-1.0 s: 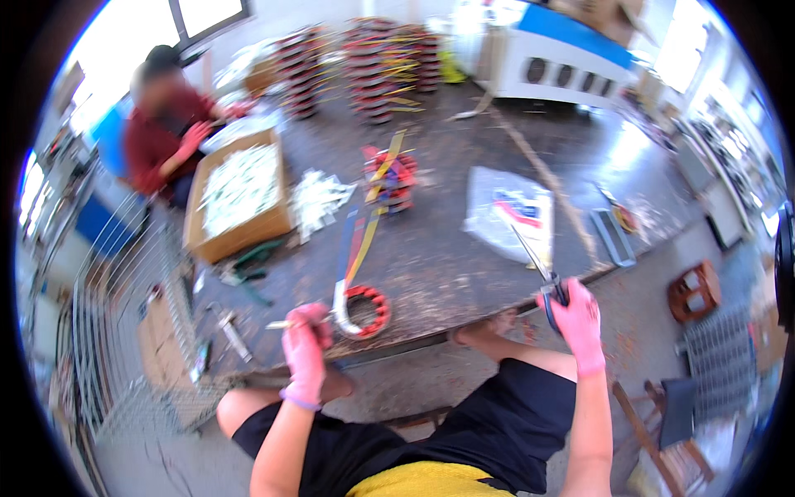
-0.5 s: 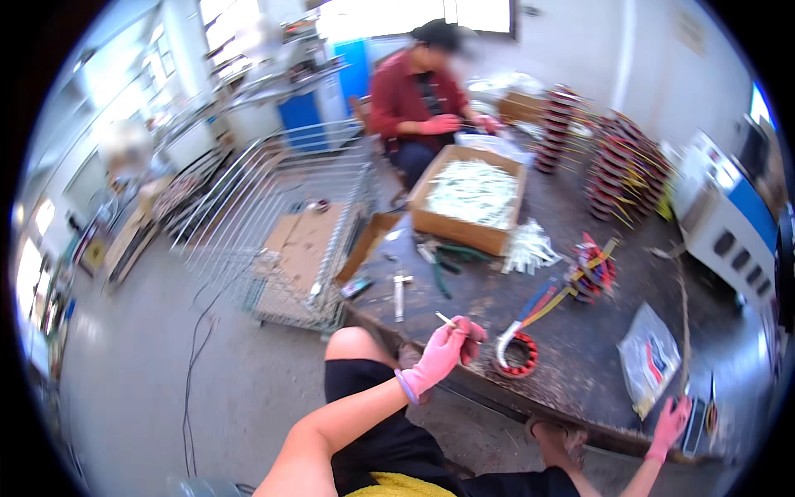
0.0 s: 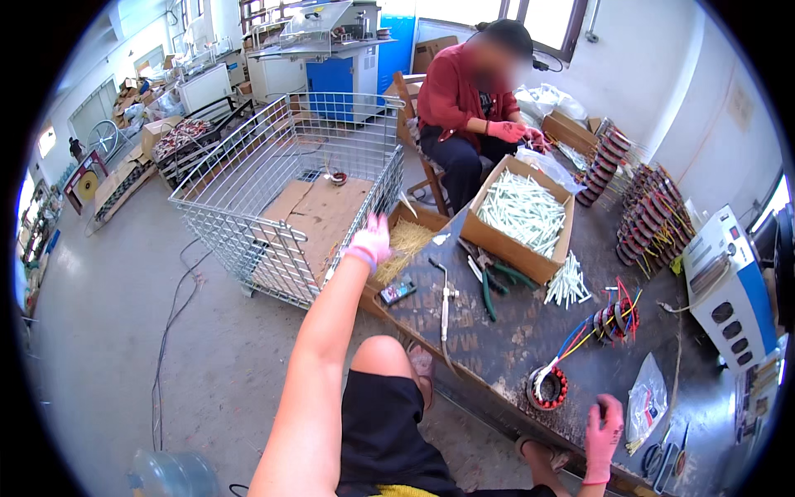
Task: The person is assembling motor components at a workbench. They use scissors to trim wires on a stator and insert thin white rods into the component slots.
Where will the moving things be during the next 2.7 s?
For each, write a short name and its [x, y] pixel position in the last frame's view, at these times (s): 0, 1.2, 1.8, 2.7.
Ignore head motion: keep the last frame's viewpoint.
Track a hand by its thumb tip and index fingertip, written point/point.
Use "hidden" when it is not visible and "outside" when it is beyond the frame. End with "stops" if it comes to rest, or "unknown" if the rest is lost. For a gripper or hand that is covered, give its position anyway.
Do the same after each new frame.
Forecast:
red stator with colored wires and white sleeves: [547, 388] [343, 230] hidden hidden
left hand: [393, 237]/[386, 218] [358, 241]/[354, 227] [418, 213]/[412, 190] [510, 353]/[521, 325]
right hand: [594, 408]/[599, 399] [495, 370]/[505, 353] [496, 375]/[505, 357] [622, 314]/[622, 321]

